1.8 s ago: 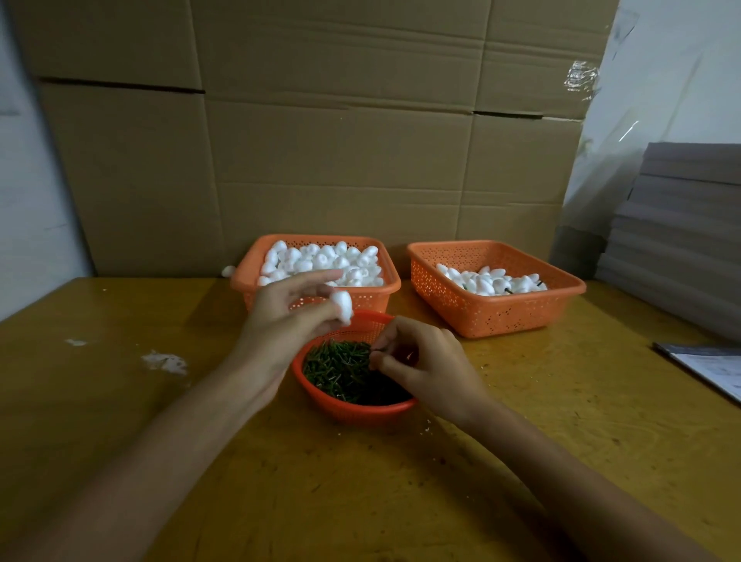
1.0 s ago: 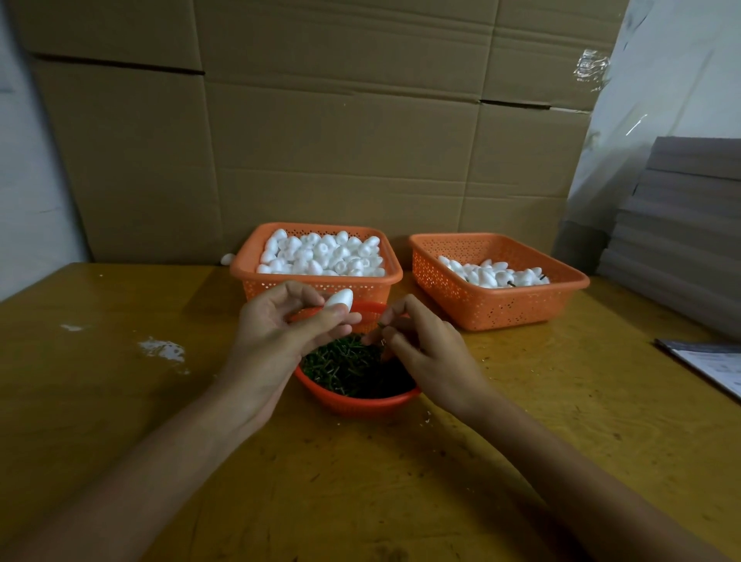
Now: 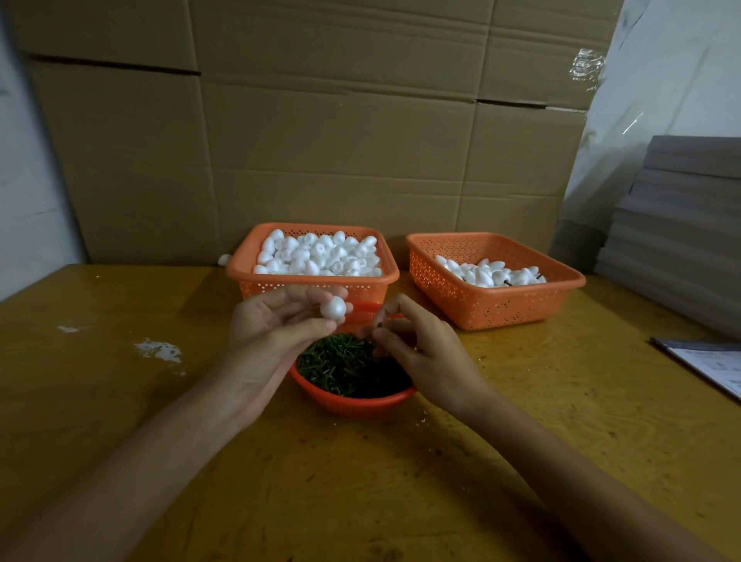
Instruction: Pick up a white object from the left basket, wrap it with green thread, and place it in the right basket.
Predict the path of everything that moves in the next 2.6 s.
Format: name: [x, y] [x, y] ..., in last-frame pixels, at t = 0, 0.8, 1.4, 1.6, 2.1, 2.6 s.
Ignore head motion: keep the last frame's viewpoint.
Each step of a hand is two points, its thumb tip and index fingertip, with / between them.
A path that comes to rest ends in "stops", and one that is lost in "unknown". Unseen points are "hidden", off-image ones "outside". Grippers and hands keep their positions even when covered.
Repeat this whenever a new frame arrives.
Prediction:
white foam bud: [333, 308] [335, 302] [340, 308] [345, 310] [438, 250] [528, 220]
left hand: [336, 328]/[335, 300] [339, 305]/[342, 282] [335, 308]/[329, 294] [341, 314]/[332, 299] [357, 313]/[355, 301] [367, 335]/[372, 336]
right hand: [379, 335]/[378, 329] [380, 334]/[383, 330] [381, 324]/[385, 318] [375, 327]/[380, 322] [448, 269]/[456, 266] [537, 246]/[539, 230]

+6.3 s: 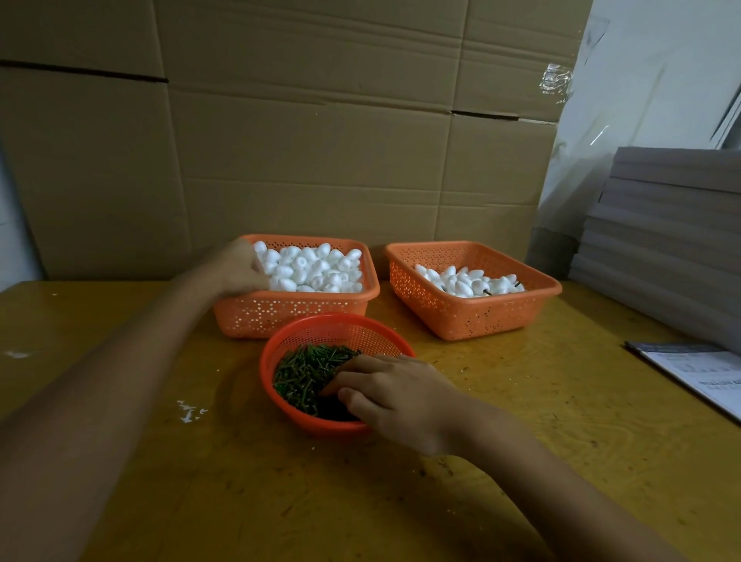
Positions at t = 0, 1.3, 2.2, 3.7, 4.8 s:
white foam bud: hidden [328, 318] [328, 329] [342, 339] [509, 237]
left hand: [262, 288]/[266, 289] [326, 323]/[332, 303] [342, 346]/[342, 315] [344, 337]/[334, 330] [372, 372]/[376, 347]
right hand: [342, 387]/[326, 385] [344, 403]/[340, 398] [350, 399]/[343, 395] [359, 350]/[365, 344] [493, 247]/[500, 233]

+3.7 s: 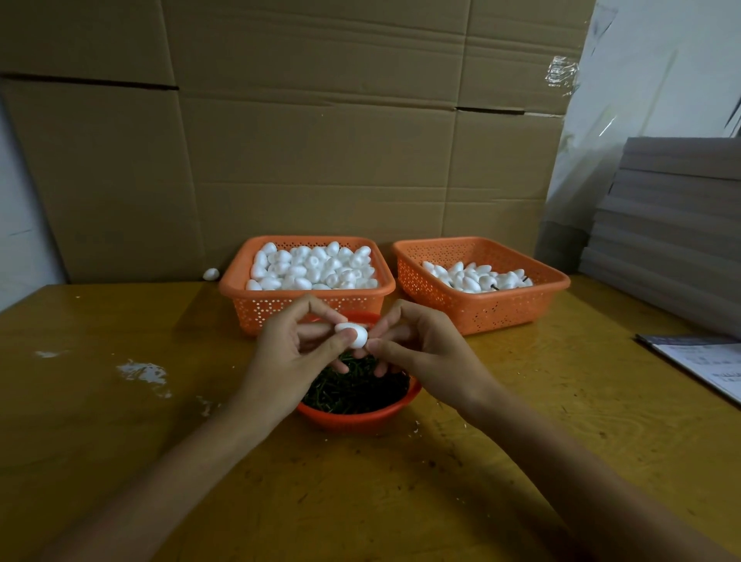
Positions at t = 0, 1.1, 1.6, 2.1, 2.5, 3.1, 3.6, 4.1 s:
white foam bud: [352, 335] [512, 232] hidden hidden hidden hidden hidden hidden
left hand: [354, 333]/[344, 327] [381, 366]/[385, 342] [384, 373]/[390, 365] [370, 347]/[375, 340] [315, 269]/[306, 277] [316, 273]/[296, 262] [292, 290]/[286, 285] [316, 268]/[313, 256]
right hand: [369, 345]/[374, 340] [498, 242]/[503, 229] [504, 301]/[521, 299] [366, 354]/[362, 354] [351, 378]/[346, 380] [351, 375]/[343, 361] [367, 349]/[375, 346] [381, 336]/[373, 327]

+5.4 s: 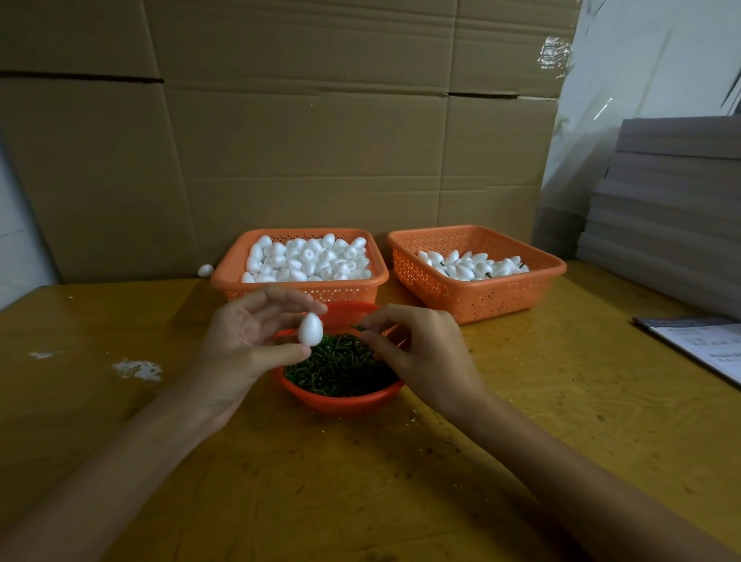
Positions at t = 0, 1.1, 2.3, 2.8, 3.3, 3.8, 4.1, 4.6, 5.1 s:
white foam bud: [310, 329] [319, 349] [312, 332] [322, 315] [327, 325] [346, 320] [473, 251] hidden hidden
left hand: [315, 356]/[311, 307] [334, 370]/[334, 340] [329, 350]/[327, 313] [318, 314]/[317, 301] [328, 331]/[324, 312] [343, 350]/[336, 304] [359, 361]/[361, 348] [344, 365]/[354, 354] [293, 278]/[286, 256]
right hand: [367, 333]/[361, 325] [368, 336]/[362, 327] [363, 341]/[356, 331] [368, 326]/[360, 313] [361, 338]/[355, 330] [365, 331]/[377, 315] [483, 264]/[483, 258] [360, 343]/[360, 349] [347, 363]/[340, 369]

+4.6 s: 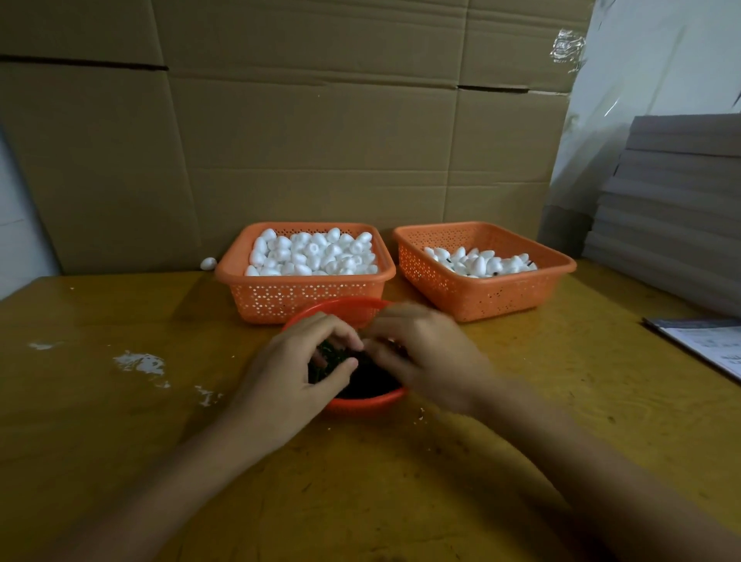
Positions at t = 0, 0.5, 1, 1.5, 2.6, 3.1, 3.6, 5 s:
left hand: [352, 361]/[363, 350] [300, 272]/[292, 249] [311, 256]/[277, 240] [311, 261]/[289, 266] unknown
right hand: [368, 339]/[368, 346] [355, 360]/[347, 366] [357, 360]/[349, 367] [357, 361]/[351, 367] [361, 362]/[352, 357] [360, 361]/[351, 358] [359, 362]/[348, 359] [372, 335]/[369, 332]

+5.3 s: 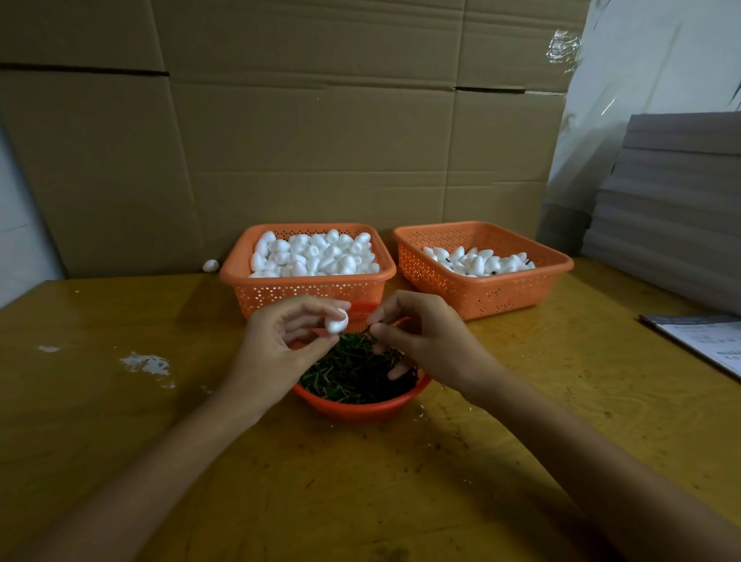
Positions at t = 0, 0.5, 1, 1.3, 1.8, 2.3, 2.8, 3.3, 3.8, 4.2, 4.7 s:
white foam bud: [336, 321] [339, 328] [342, 317] [324, 308] [336, 320] [353, 333] [442, 239] hidden hidden hidden hidden
short green stem: [368, 329] [365, 341] [362, 345] [366, 314] [358, 327] hidden hidden hidden hidden hidden hidden
left hand: [338, 339]/[342, 321] [346, 343]/[351, 313] [345, 321]/[342, 305] [326, 300]/[321, 304] [345, 321]/[335, 312] [350, 349]/[353, 321] [338, 327]/[353, 319] [338, 332]/[356, 337] [305, 264]/[302, 258] [333, 257]/[307, 251] [296, 256]/[276, 255]
right hand: [376, 329]/[377, 329] [374, 338]/[378, 337] [373, 347]/[377, 342] [378, 321]/[385, 316] [368, 334]/[377, 327] [365, 345]/[387, 332] [449, 261]/[457, 258] [451, 277]/[443, 271] [362, 364]/[350, 367] stops

